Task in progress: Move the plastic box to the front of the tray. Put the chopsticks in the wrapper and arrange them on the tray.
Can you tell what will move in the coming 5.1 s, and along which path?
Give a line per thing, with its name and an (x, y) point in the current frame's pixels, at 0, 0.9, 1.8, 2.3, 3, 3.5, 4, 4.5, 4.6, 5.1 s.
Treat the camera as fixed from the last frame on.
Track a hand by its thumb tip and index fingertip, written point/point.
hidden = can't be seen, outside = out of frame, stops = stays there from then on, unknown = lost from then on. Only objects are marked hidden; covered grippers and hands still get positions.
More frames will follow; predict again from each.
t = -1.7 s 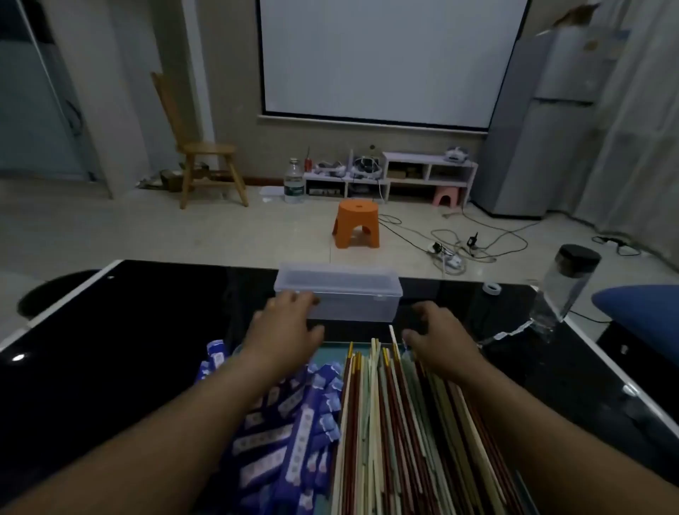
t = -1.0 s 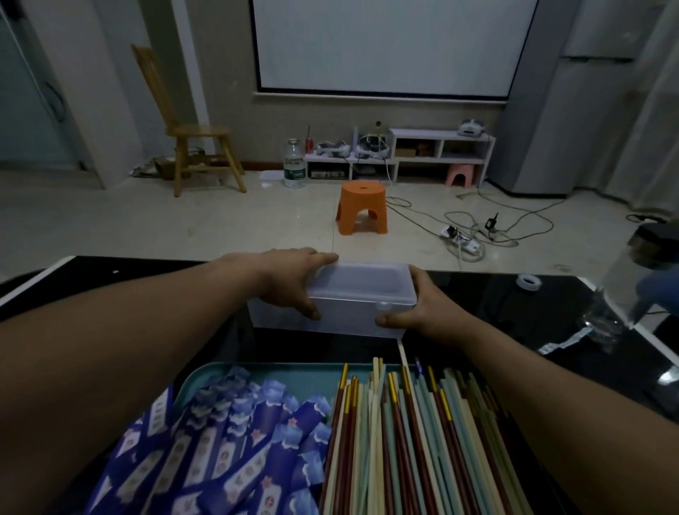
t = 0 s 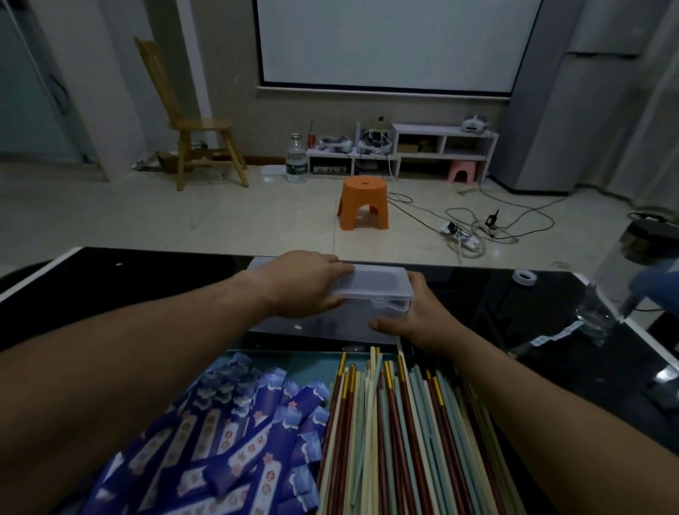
blue paper chopstick wrapper: hidden hidden hidden (301, 458) (355, 441) (353, 435) (355, 431) (357, 453) stops
left hand: (348, 299)/(354, 264) (337, 304)/(322, 278) (293, 468)/(263, 450) (297, 470)/(285, 464) (365, 451)/(358, 451) (358, 447)/(366, 453) (356, 456)/(367, 458) (362, 471)/(368, 477) (357, 470)/(367, 479) (380, 460)/(380, 473)
right hand: (373, 326)/(392, 275) (404, 313)/(424, 298) (410, 447)/(426, 413) (395, 465)/(415, 439) (399, 428)/(423, 450) (410, 448)/(422, 467) (409, 462)/(426, 483) (395, 457)/(409, 466) (394, 462)/(405, 469) (397, 435)/(402, 459)

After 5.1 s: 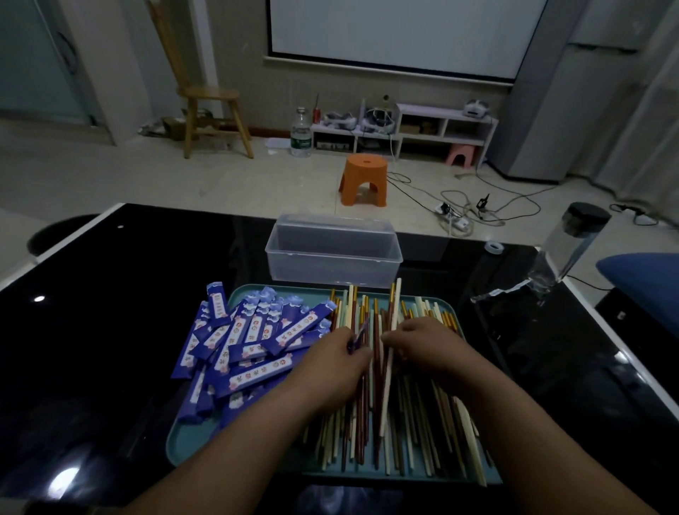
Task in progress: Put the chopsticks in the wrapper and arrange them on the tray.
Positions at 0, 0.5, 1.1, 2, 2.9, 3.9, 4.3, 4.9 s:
pair of dark red chopsticks with gold ends: (387, 324) (377, 338) (365, 340) (362, 338) (375, 333) (485, 269) (487, 267) (441, 286)
cream chopstick: (390, 356) (377, 359) (388, 364) hidden hidden hidden hidden hidden
left hand: (371, 342)/(370, 351) (377, 357)/(381, 368) (368, 351)/(364, 363) (369, 351)/(364, 360) (371, 341)/(373, 353) (384, 331)/(383, 326) (384, 333)/(384, 328) (390, 338)/(385, 333)
right hand: (383, 335)/(385, 349) (375, 333)/(375, 354) (380, 341)/(385, 351) (377, 345)/(388, 346) (377, 318)/(377, 337) (501, 246)/(476, 257) (499, 245)/(474, 256) (444, 262)/(433, 272)

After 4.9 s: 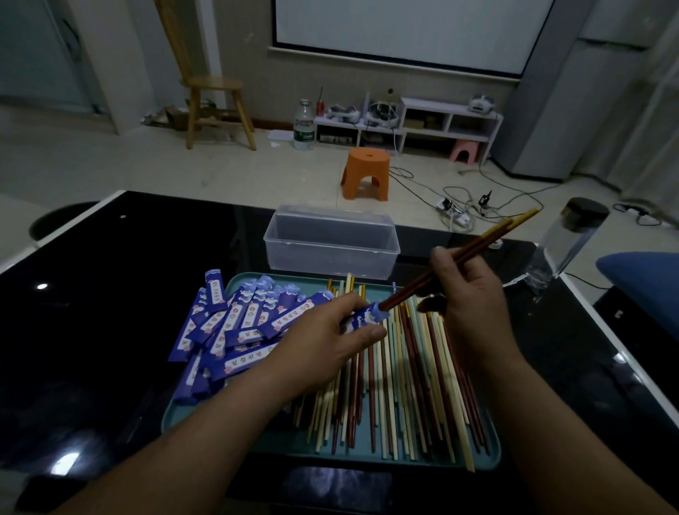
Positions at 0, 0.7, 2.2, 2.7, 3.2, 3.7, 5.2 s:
blue paper chopstick wrapper: (355, 322) (357, 326) (412, 411) (396, 412) (358, 399) (323, 385) (324, 376)
pair of dark red chopsticks with gold ends: (435, 275) (395, 307) (380, 331) (373, 319) (338, 314) (315, 308) (308, 303)
pile of blue paper wrappers: (239, 334) (239, 334) (239, 334) (239, 334) (240, 342) (217, 339) (186, 331)
left hand: (383, 325)/(379, 321) (382, 330)/(376, 326) (370, 286)/(378, 272) (359, 285)/(358, 254) (309, 349)/(302, 299) (242, 323)/(246, 267) (275, 330)/(282, 311)
right hand: (438, 252)/(427, 262) (444, 257)/(414, 263) (389, 350)/(386, 357) (374, 333)/(371, 341) (337, 327)/(339, 335) (307, 317)/(314, 333) (310, 316)/(319, 333)

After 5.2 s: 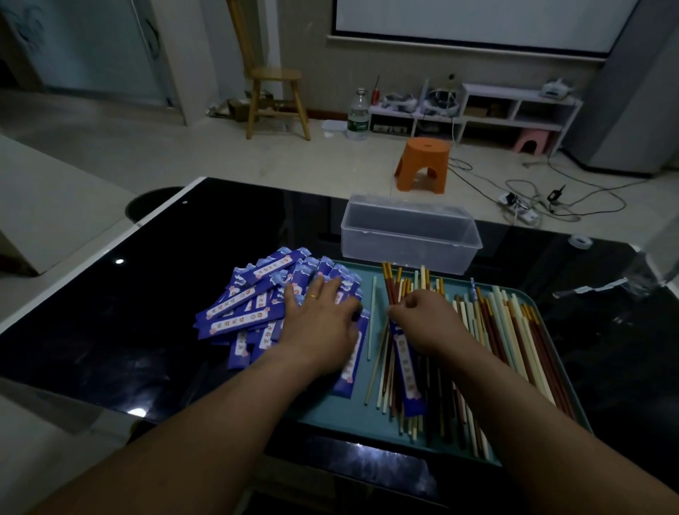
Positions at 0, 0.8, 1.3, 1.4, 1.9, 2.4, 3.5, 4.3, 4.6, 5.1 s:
blue paper chopstick wrapper: (406, 366) (379, 367) (383, 367) (382, 368) (331, 373) (331, 373) (326, 371) (353, 364) (353, 363) (337, 356)
pair of dark red chopsticks with gold ends: (390, 293) (369, 293) (373, 293) (373, 293) (334, 305) hidden (336, 306) (359, 300) (359, 300) (347, 295)
pile of blue paper wrappers: (278, 310) (254, 300) (246, 302) (242, 300) (239, 298) (240, 305) (240, 297) (219, 297) stops
left hand: (356, 317)/(361, 299) (306, 305)/(314, 267) (324, 321)/(319, 270) (309, 313)/(309, 265) (304, 307)/(304, 258) (340, 311)/(340, 293) (328, 327)/(327, 283) (289, 293)/(278, 281) (311, 296)/(300, 277) (311, 310)/(307, 297)
right hand: (393, 306)/(400, 323) (370, 306)/(375, 321) (374, 307)/(380, 322) (375, 308)/(379, 326) (342, 309)/(355, 300) (417, 307)/(413, 315) (332, 354)/(325, 337) (345, 353)/(342, 335) (344, 351)/(342, 334) (328, 345)/(329, 330)

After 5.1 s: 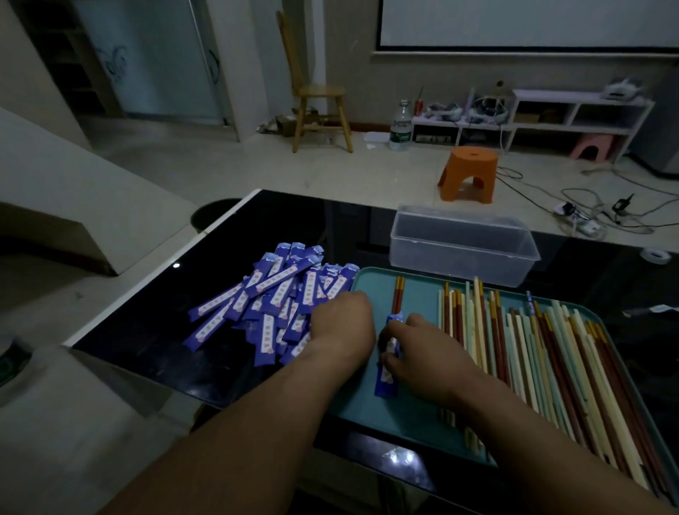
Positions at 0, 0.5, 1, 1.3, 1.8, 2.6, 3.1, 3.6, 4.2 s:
blue paper chopstick wrapper: (388, 361) (386, 358) (386, 358) (386, 358) (396, 366) (451, 338) stops
pair of dark red chopsticks with gold ends: (398, 303) (396, 299) (396, 299) (396, 299) (407, 293) (434, 307) stops
blue paper chopstick wrapper: hidden (370, 318) (405, 303) (440, 310) (461, 324) (429, 324) (466, 317) (473, 318) (457, 313)
blue paper chopstick wrapper: hidden (361, 331) (371, 326) (348, 341) (428, 367) (428, 367) hidden hidden hidden
left hand: (362, 316)/(358, 303) (373, 291)/(365, 294) (374, 287)/(369, 298) (352, 286)/(343, 295) (426, 290)/(417, 311) (438, 275)/(446, 309) (473, 333)/(467, 332) (459, 340)/(454, 334) (465, 335)/(449, 344)
right hand: (379, 350)/(379, 336) (391, 303)/(393, 304) (413, 305)/(410, 306) (447, 305)/(447, 312) (472, 314)/(469, 323) (483, 346)/(501, 353) (491, 343)/(501, 345) (494, 351)/(500, 357) (490, 348)/(500, 345)

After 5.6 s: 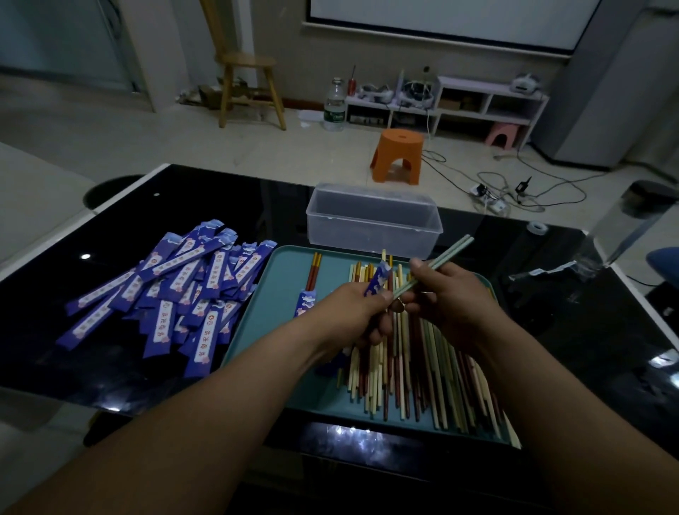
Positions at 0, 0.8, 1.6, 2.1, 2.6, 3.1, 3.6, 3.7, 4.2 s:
blue paper chopstick wrapper: (304, 306) (304, 306) (304, 306) (304, 306) (304, 306) (294, 351) (294, 318) stops
blue paper chopstick wrapper: (369, 292) (359, 331) (353, 334) (351, 332) (301, 323) (278, 340) (279, 314) stops
pair of pale green chopsticks: (414, 281) (430, 265) (393, 284) (392, 273) (317, 259) (293, 280) stops
left hand: (387, 289)/(394, 310) (391, 276)/(391, 322) (389, 291)/(395, 317) (390, 285)/(391, 307) (312, 274)/(306, 286) (313, 315)/(305, 287) (359, 312)/(352, 305) (369, 315)/(362, 310) (370, 337)/(360, 336)
right hand: (412, 262)/(405, 270) (447, 229)/(428, 244) (403, 264)/(384, 267) (394, 269)/(379, 262) (394, 270)/(387, 269) (383, 281)/(376, 284) (400, 297)/(392, 304) (400, 294)/(391, 298) (369, 314)/(392, 311)

